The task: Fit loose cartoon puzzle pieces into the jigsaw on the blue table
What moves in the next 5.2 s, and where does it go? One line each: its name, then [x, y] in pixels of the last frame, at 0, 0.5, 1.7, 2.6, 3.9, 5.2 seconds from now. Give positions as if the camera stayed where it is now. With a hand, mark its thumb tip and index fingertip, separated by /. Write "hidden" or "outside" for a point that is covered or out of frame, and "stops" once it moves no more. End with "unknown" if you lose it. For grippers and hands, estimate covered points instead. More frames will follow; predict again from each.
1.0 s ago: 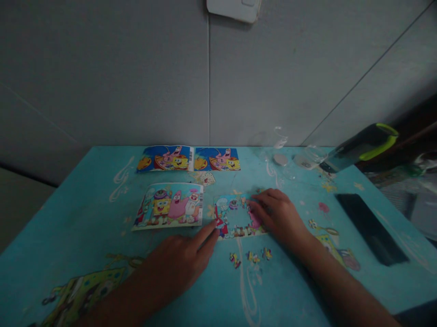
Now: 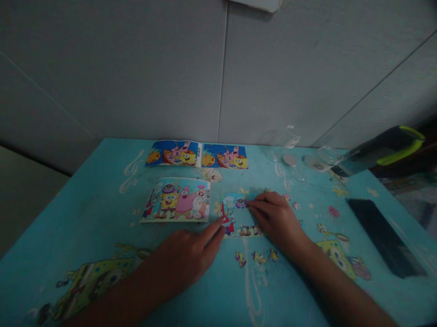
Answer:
right hand: [253, 208]/[246, 205] [250, 211]/[243, 207] [237, 224]/[225, 216] [238, 225]/[225, 219] [302, 229]/[305, 216] [278, 258]/[273, 251]

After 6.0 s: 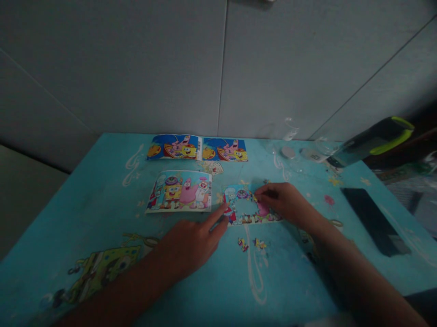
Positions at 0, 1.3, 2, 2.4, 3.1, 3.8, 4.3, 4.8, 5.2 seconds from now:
yellow and blue puzzle piece: [255, 197] [256, 200] [250, 207] [249, 209] [249, 201] [249, 202] [250, 203] [240, 237] [226, 239]
right hand: [261, 196]/[257, 198] [259, 203]/[258, 200] [252, 208]/[249, 205] [253, 212]/[252, 210] [255, 201]/[250, 200] [256, 206]/[248, 199] [255, 205]/[253, 205] [249, 238]/[244, 241] [236, 242]/[236, 245]

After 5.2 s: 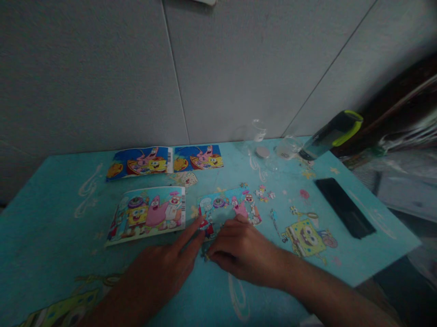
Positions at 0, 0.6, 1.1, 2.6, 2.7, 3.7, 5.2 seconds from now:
multicolored puzzle piece: hidden hidden [255, 191] [220, 215] [220, 215] [229, 210] [229, 201]
right hand: [213, 259]/[213, 262] [246, 190]/[245, 185] [246, 186]/[246, 187] [222, 219]/[221, 212] [222, 218]/[222, 212] [232, 212]/[232, 211] [234, 202]/[231, 204]

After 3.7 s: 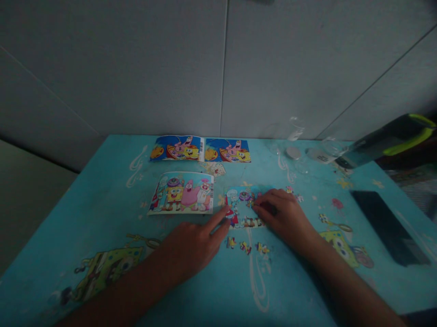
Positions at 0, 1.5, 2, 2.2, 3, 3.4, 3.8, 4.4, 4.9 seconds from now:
yellow and blue puzzle piece: [231, 243] [231, 243] [231, 243] [231, 243] [231, 243] [231, 243] [231, 243] [232, 246] [250, 212]
multicolored puzzle piece: [254, 205] [255, 196] [285, 194] [291, 191] hidden hidden hidden hidden hidden
right hand: [257, 208]/[256, 206] [261, 197]/[256, 200] [274, 188]/[268, 189] [281, 184]/[277, 185] [238, 209]/[232, 194] [278, 205]/[268, 198] [238, 251]/[231, 245] [237, 252]/[234, 249] [256, 222]/[244, 210]

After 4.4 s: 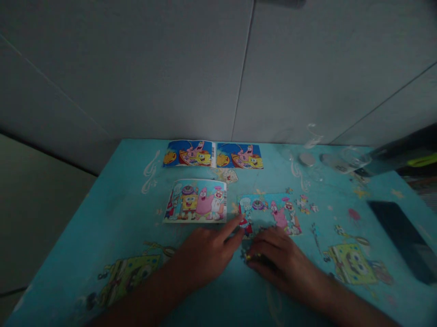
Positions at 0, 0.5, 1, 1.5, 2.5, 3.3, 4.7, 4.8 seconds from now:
yellow and blue puzzle piece: [247, 256] [264, 222] [257, 213] [269, 215] [250, 256] [247, 259] stops
teal puzzle piece: [315, 229] [315, 229] [315, 229] [315, 229] [315, 229] [315, 229] [312, 228] [302, 223]
right hand: [252, 263]/[249, 259] [271, 233]/[259, 221] [265, 225]/[253, 212] [274, 219]/[268, 217] [258, 260]/[252, 261] [261, 255]/[255, 253] [315, 230]/[312, 227] [306, 227]/[302, 225]

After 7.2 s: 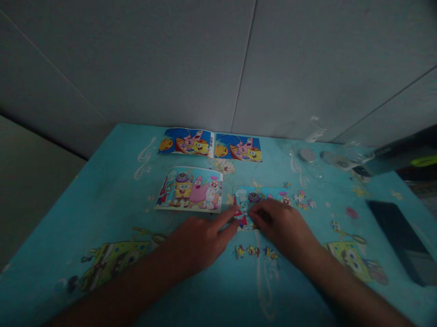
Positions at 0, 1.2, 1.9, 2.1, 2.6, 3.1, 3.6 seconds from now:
yellow and red puzzle piece: [253, 251] [253, 250] [258, 222] [263, 213] [261, 218] [255, 231] [255, 245]
right hand: [255, 216]/[252, 216] [260, 254]/[258, 252] [265, 224]/[254, 219] [265, 216]/[257, 211] [265, 215]/[262, 213] [260, 231]/[255, 231] [258, 241]/[251, 242]

